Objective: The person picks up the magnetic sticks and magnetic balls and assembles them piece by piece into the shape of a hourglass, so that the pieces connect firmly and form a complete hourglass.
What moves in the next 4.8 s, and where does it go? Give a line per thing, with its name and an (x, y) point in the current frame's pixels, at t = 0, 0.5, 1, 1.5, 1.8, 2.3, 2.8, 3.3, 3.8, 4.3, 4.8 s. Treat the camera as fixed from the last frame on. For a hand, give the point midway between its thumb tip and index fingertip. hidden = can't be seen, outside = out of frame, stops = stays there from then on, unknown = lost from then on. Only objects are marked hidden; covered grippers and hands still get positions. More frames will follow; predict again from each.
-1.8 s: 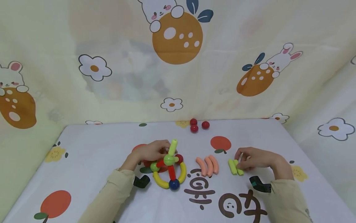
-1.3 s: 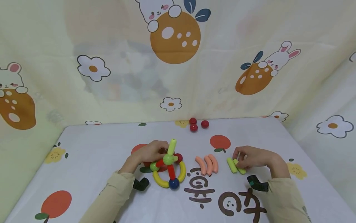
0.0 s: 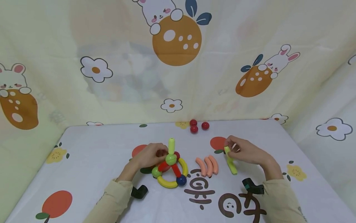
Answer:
lime green magnetic stick: (229, 154) (221, 150) (215, 148) (207, 144) (202, 144) (191, 143) (184, 146) (180, 147) stops
left hand: (175, 155) (174, 156) (174, 156) (174, 155) (173, 155) (173, 155) (173, 155) (172, 147) (184, 156) stops
right hand: (231, 150) (223, 146) (219, 144) (212, 140) (208, 141) (198, 139) (191, 142) (187, 143) (186, 143) (187, 141) (196, 136)

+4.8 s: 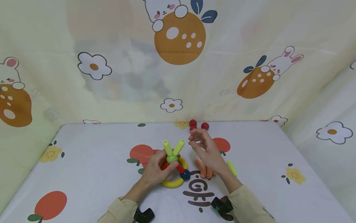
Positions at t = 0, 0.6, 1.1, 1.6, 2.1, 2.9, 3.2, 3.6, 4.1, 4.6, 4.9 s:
red magnetic ball: (205, 126) (205, 126) (205, 126) (205, 126) (205, 126) (205, 128) (204, 127) (201, 125) (193, 122) (186, 124) (183, 125)
right hand: (196, 137) (210, 131) (213, 126) (213, 124) (209, 124) (210, 125) (209, 124) (205, 122) (198, 120) (192, 121) (189, 122)

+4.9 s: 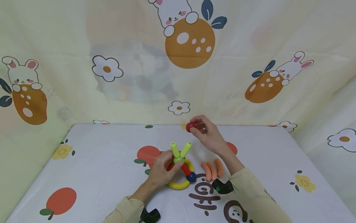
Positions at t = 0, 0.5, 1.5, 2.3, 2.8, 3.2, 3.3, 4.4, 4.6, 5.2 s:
red magnetic ball: (191, 127) (185, 128) (171, 138) stops
right hand: (196, 125) (191, 127) (178, 137) (177, 136) (198, 121) (202, 124) (203, 125) (206, 129) stops

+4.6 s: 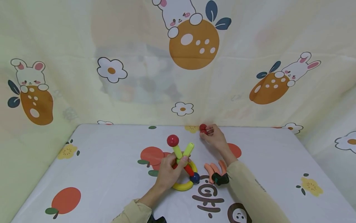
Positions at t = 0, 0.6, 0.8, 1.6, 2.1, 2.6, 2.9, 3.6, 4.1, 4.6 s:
red magnetic ball: (203, 134) (203, 134) (203, 134) (203, 134) (201, 134) (200, 134) (199, 135) (198, 138) (194, 138) (193, 138)
right hand: (209, 131) (209, 133) (209, 132) (208, 131) (206, 131) (205, 131) (205, 132) (203, 135) (200, 137) (198, 137)

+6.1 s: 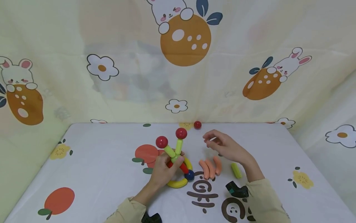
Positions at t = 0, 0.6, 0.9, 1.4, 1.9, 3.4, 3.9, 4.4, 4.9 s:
pink curved magnetic stick: (218, 164) (218, 164) (218, 164) (218, 165) (219, 166) (215, 136) (207, 128) (197, 124) (186, 125)
right hand: (209, 140) (218, 148) (220, 153) (218, 160) (220, 161) (212, 135) (207, 128) (197, 125) (187, 126)

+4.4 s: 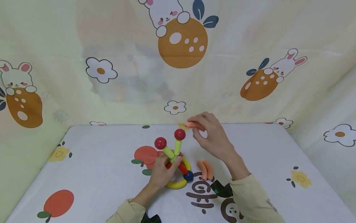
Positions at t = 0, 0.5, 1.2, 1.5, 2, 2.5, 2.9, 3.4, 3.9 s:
pink curved magnetic stick: (195, 125) (184, 126) (168, 126) (165, 126) (163, 130) (167, 132) (165, 134) stops
right hand: (196, 126) (186, 127) (173, 126) (170, 128) (167, 133) stops

